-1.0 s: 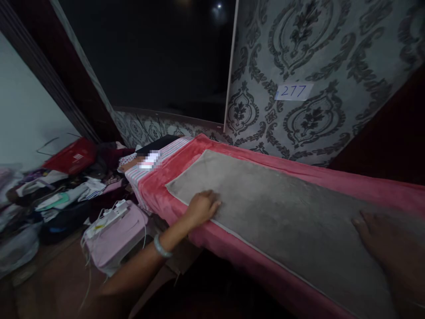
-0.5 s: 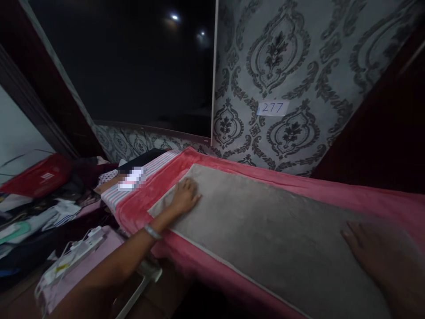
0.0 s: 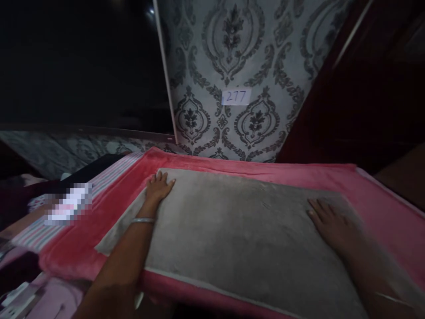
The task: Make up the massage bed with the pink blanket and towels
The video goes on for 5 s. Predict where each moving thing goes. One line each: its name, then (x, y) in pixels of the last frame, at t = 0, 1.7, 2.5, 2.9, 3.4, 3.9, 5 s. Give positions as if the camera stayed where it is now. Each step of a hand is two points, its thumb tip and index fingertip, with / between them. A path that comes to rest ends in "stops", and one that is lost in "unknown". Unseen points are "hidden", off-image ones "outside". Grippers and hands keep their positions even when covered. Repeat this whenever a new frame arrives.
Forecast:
left hand: (173, 180)/(165, 175) (195, 206)/(195, 191) (191, 266)/(200, 260) (189, 272)/(197, 268) (151, 270)/(157, 268) (171, 244)/(175, 224) unknown
right hand: (311, 213)/(308, 200) (301, 216)/(301, 200) (297, 308)/(281, 280) (307, 309)/(289, 299) outside (258, 271)/(251, 242) (256, 269)/(253, 238)

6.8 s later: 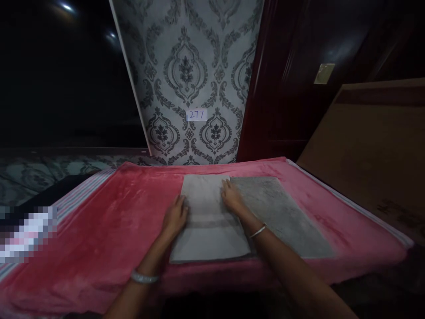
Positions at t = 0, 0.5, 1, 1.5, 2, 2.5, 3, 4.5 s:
gray towel: (238, 214) (240, 214) (240, 214) (240, 214) (240, 214) (240, 214) (240, 214) (219, 212)
left hand: (186, 207)/(186, 196) (203, 190)/(199, 182) (204, 192)/(200, 184) (208, 225)/(208, 209) (206, 222)/(207, 207) (228, 205)/(229, 193) (240, 207)/(240, 194) unknown
right hand: (224, 192)/(222, 182) (213, 188)/(217, 180) (219, 193)/(221, 185) (223, 225)/(222, 209) (250, 234)/(245, 218) (302, 214)/(303, 205) (294, 200)/(285, 197) (214, 250)/(201, 231)

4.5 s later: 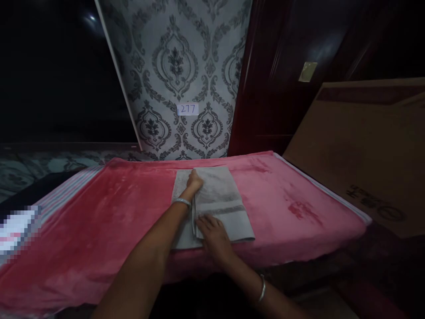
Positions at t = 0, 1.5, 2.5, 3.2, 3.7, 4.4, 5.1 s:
right hand: (206, 239)/(193, 222) (204, 220)/(202, 203) (213, 231)/(208, 212) (213, 233)/(208, 212) (191, 234)/(187, 214) (193, 234)/(187, 215) (194, 265)/(188, 234)

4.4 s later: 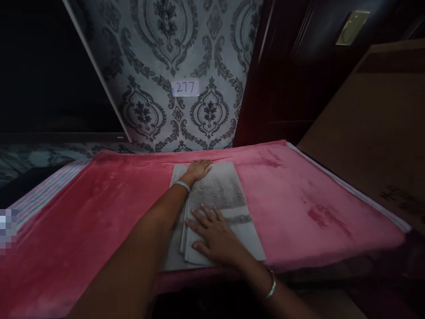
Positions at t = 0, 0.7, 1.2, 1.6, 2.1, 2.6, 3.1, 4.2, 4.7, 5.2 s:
gray towel: (210, 210) (210, 210) (210, 210) (210, 212) (212, 206) (194, 208) (192, 238) (200, 214) stops
left hand: (210, 167)/(212, 161) (212, 186)/(214, 175) (211, 168)/(207, 164) (209, 168)/(207, 162) (210, 143)/(206, 138) (141, 162)/(140, 151) (135, 223)/(136, 218) (158, 194)/(154, 182) (189, 186)/(185, 176) (176, 187)/(169, 179)
right hand: (192, 247)/(184, 222) (193, 292)/(186, 250) (265, 221)/(257, 215) (255, 218)/(249, 212) (243, 217)/(238, 209) (275, 212)/(260, 198) (252, 219)/(250, 204) (243, 195)/(244, 184) (215, 186)/(218, 176) (216, 189)/(218, 179)

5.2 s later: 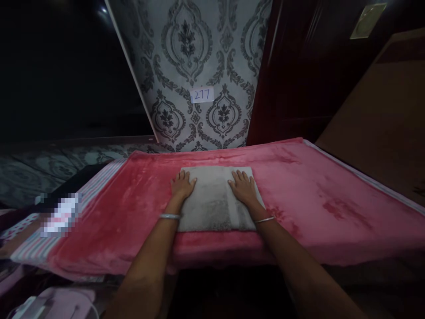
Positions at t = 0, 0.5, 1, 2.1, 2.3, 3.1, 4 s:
left hand: (195, 179)/(189, 173) (199, 171)/(198, 164) (206, 175)/(202, 169) (202, 202)/(198, 189) (188, 202)/(184, 190) (180, 188)/(176, 181) (203, 187)/(200, 178)
right hand: (230, 181)/(232, 173) (219, 173)/(219, 165) unknown

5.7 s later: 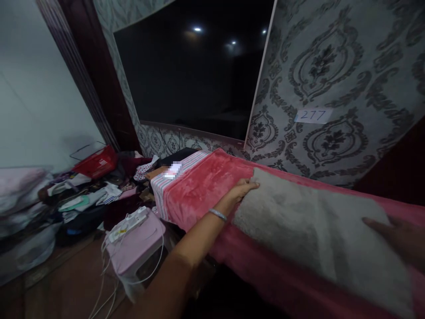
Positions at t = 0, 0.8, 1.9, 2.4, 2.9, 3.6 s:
gray towel: (309, 230) (298, 231) (313, 222) (312, 225) stops
left hand: (260, 187)/(257, 187) (268, 226)/(266, 224) (271, 233)/(271, 229) (265, 240)/(260, 230) (277, 240)/(280, 242) (279, 250)/(289, 255)

